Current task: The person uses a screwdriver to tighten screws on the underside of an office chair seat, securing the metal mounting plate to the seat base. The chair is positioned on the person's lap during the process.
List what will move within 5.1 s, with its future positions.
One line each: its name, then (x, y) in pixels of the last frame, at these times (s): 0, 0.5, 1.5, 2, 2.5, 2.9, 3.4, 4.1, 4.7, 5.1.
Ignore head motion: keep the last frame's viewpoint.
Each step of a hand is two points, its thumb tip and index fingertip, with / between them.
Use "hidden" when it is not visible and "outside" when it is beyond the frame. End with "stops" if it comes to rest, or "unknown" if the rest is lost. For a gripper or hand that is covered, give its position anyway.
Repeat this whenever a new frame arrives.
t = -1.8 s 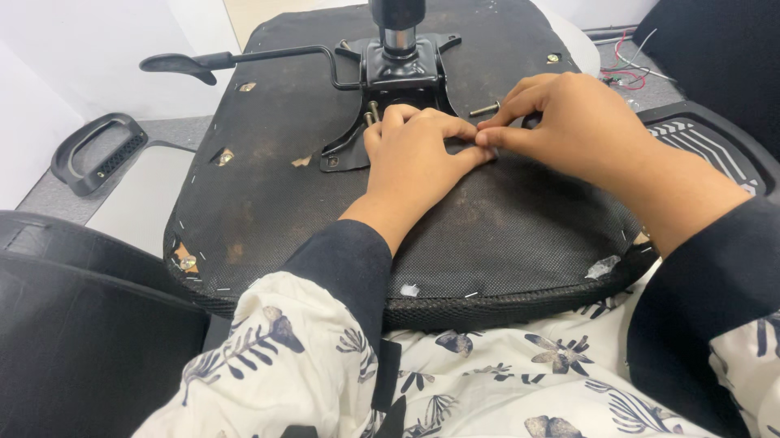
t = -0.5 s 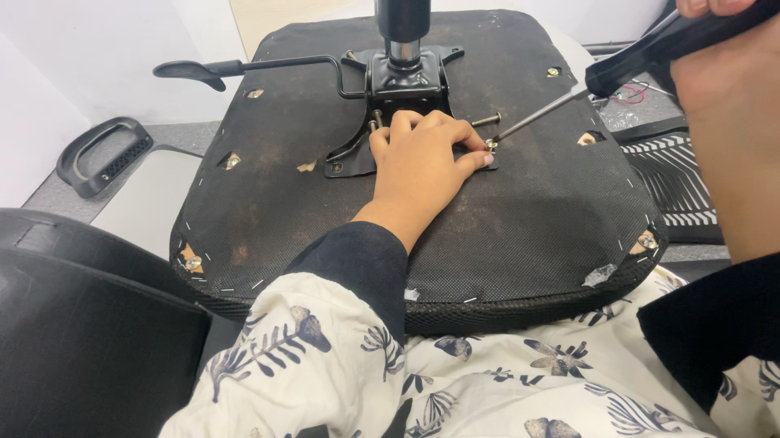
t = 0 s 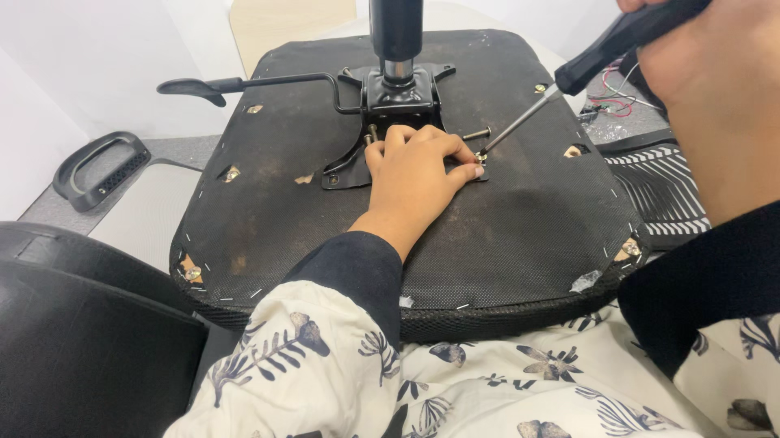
black-handled screwdriver: hidden hidden (504, 28) (487, 44) outside outside outside (552, 41) (536, 31) (542, 35)

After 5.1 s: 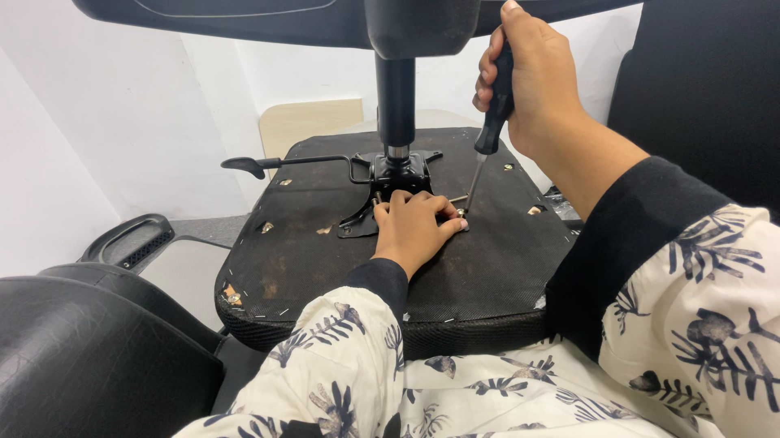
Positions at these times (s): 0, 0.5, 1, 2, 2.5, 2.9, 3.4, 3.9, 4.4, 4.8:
black-handled screwdriver: (491, 127) (488, 125) (474, 122) (473, 126) (472, 118) (470, 115) (471, 118) (468, 109) stops
left hand: (465, 226)/(451, 223) (466, 225)/(452, 221) (465, 224)/(451, 219) (466, 221)/(451, 207) (500, 117)/(488, 96) (488, 125)/(489, 98) (507, 122)/(485, 121) (505, 99)/(460, 85) (511, 110)/(471, 88) (494, 107)/(462, 91)
right hand: (509, 9)/(499, 56) (508, 6)/(497, 55) (471, 11)/(477, 62) (456, 43)/(471, 51) (448, 50)/(479, 37) (462, 62)/(453, 49) (448, 61)/(467, 56) (449, 49)/(457, 50) (453, 55)/(465, 48) (450, 84)/(469, 61)

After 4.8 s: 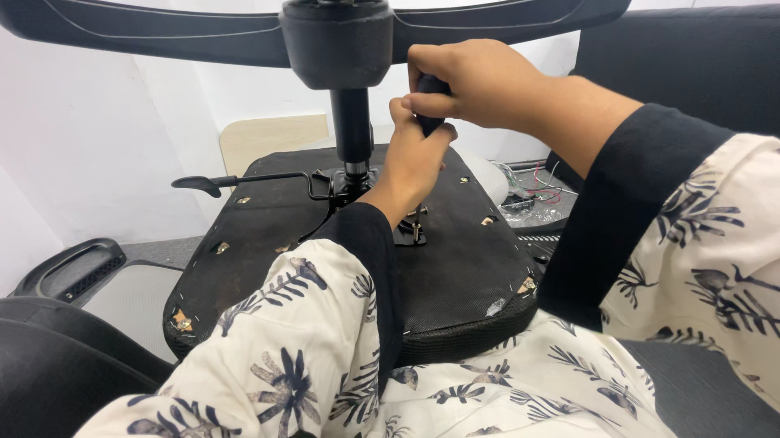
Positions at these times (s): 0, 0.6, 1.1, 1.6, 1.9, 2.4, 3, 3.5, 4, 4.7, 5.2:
black-handled screwdriver: (427, 130) (438, 139) (430, 137) (436, 142) (436, 136) (438, 138) (431, 138) (425, 139) (425, 134) (431, 138) (428, 146)
left hand: (450, 126)/(420, 111) (457, 127)/(452, 123) (452, 135)/(420, 118) (462, 137)/(437, 123) (454, 148)/(439, 132) (458, 148)/(432, 136) (455, 141)/(432, 126) (456, 145)/(432, 138) (440, 143)/(425, 127) (444, 152)/(434, 129) (449, 155)/(430, 142)
right hand: (405, 106)/(423, 84) (418, 88)/(430, 76) (411, 92)/(431, 86) (410, 97)/(438, 86) (428, 99)/(437, 80) (425, 80)/(452, 91) (414, 86)/(449, 83) (399, 75)/(421, 84) (398, 94)/(403, 91) (418, 86)/(451, 84) (419, 111)/(449, 91)

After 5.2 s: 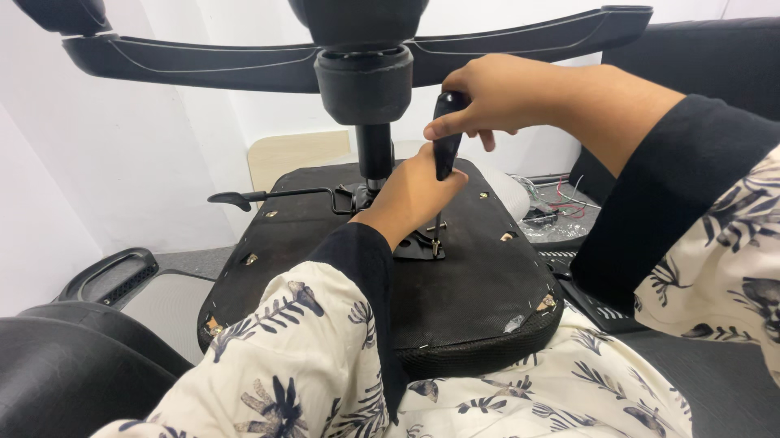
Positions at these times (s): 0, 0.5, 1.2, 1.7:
left hand: (465, 174)/(445, 161) (454, 168)/(436, 148) (464, 171)/(445, 146) (444, 176)/(430, 156)
right hand: (434, 132)/(465, 111) (434, 131)/(441, 92) (442, 126)/(474, 109) (441, 116)/(444, 85)

